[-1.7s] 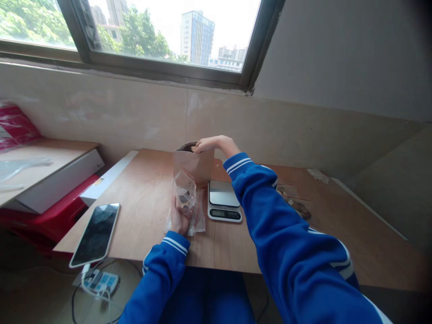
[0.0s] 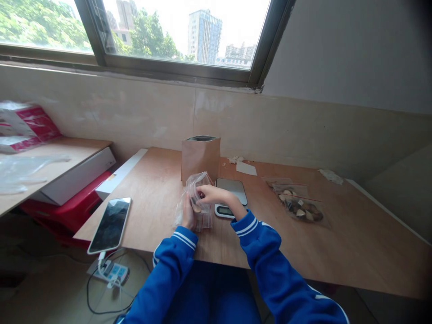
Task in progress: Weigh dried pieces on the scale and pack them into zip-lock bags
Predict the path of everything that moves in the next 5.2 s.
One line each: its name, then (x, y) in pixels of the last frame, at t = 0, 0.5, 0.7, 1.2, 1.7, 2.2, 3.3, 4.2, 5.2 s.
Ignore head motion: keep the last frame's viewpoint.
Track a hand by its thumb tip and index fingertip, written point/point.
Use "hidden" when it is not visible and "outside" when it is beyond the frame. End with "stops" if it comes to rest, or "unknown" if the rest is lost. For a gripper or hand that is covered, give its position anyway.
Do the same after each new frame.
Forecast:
clear zip-lock bag: (198, 193) (197, 196) (197, 195) (195, 192) (196, 193) (197, 193) (201, 189) (223, 205) (198, 206)
handful of dried pieces: (198, 200) (201, 195) (202, 193) (204, 189) (213, 129) (208, 138) hidden hidden hidden

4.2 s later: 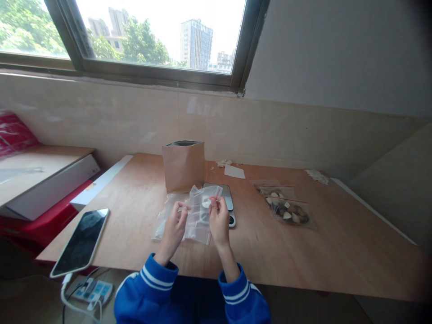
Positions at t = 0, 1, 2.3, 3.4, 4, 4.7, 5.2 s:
clear zip-lock bag: (200, 213) (181, 214) (170, 224) (170, 224) (170, 224) (170, 224) hidden
clear zip-lock bag: (292, 212) (289, 212) (200, 217) (192, 221) (210, 221) (186, 213) (185, 205)
handful of dried pieces: hidden hidden hidden hidden (207, 220) (184, 217) (181, 195)
left hand: (190, 208)/(189, 211) (184, 214)/(187, 204) (199, 224)/(205, 227) (202, 229)/(201, 240) (184, 222)/(188, 232) (173, 202)/(189, 200) (178, 193)/(183, 193)
right hand: (213, 198)/(208, 200) (294, 215)/(292, 210) (204, 230)/(202, 232) (202, 232)/(197, 235) (236, 220)/(229, 220) (192, 217)/(187, 207) (173, 202)/(175, 187)

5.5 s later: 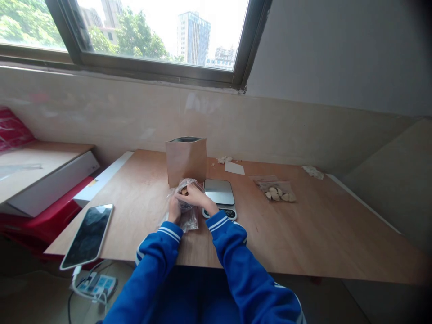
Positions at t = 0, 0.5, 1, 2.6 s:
handful of dried pieces: (184, 191) (181, 187) (184, 184) (177, 132)
right hand: (176, 195)/(179, 188) (175, 188)/(173, 184) (179, 186)/(177, 180) (173, 133)/(173, 131)

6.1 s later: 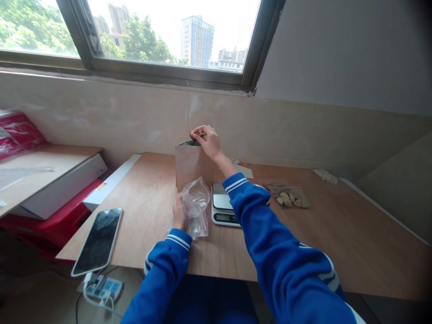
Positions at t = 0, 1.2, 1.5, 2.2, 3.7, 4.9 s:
clear zip-lock bag: hidden (208, 206) (209, 216) (219, 215) (192, 215) (178, 217)
clear zip-lock bag: (290, 198) (290, 198) (290, 198) (290, 198) (306, 202) (220, 210)
right hand: (193, 134)/(194, 134) (224, 185)/(219, 193) (223, 193)/(217, 204) (237, 193)/(227, 199) (310, 207)/(305, 205) (231, 228)/(227, 228)

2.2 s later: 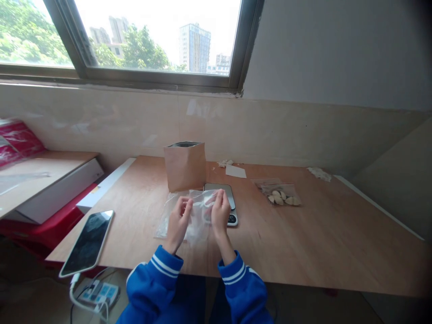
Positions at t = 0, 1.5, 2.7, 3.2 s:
clear zip-lock bag: (200, 212) (180, 215) (165, 217) (165, 217)
clear zip-lock bag: (283, 196) (293, 199) (202, 207) (212, 226)
left hand: (193, 202)/(193, 206) (187, 216)/(192, 206) unknown
right hand: (222, 191)/(213, 197) (295, 204)/(293, 202) (211, 224)/(209, 224) (235, 219)/(234, 226)

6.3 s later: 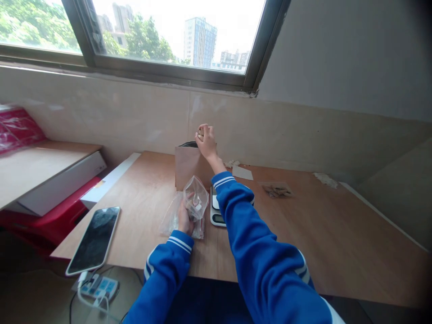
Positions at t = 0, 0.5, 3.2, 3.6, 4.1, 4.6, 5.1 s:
clear zip-lock bag: (195, 199) (195, 199) (195, 216) (196, 212) (197, 208) (206, 219) (220, 215)
handful of dried pieces: (201, 133) (196, 141) hidden hidden hidden hidden hidden
handful of dried pieces: (194, 210) (193, 209) (196, 205) (205, 128) (193, 144) hidden hidden
right hand: (196, 134)/(197, 129) (191, 140)/(192, 139) (196, 206)/(194, 206) (199, 130)/(201, 128) (187, 143)/(187, 147) (213, 189)/(214, 191) (240, 188)/(231, 195)

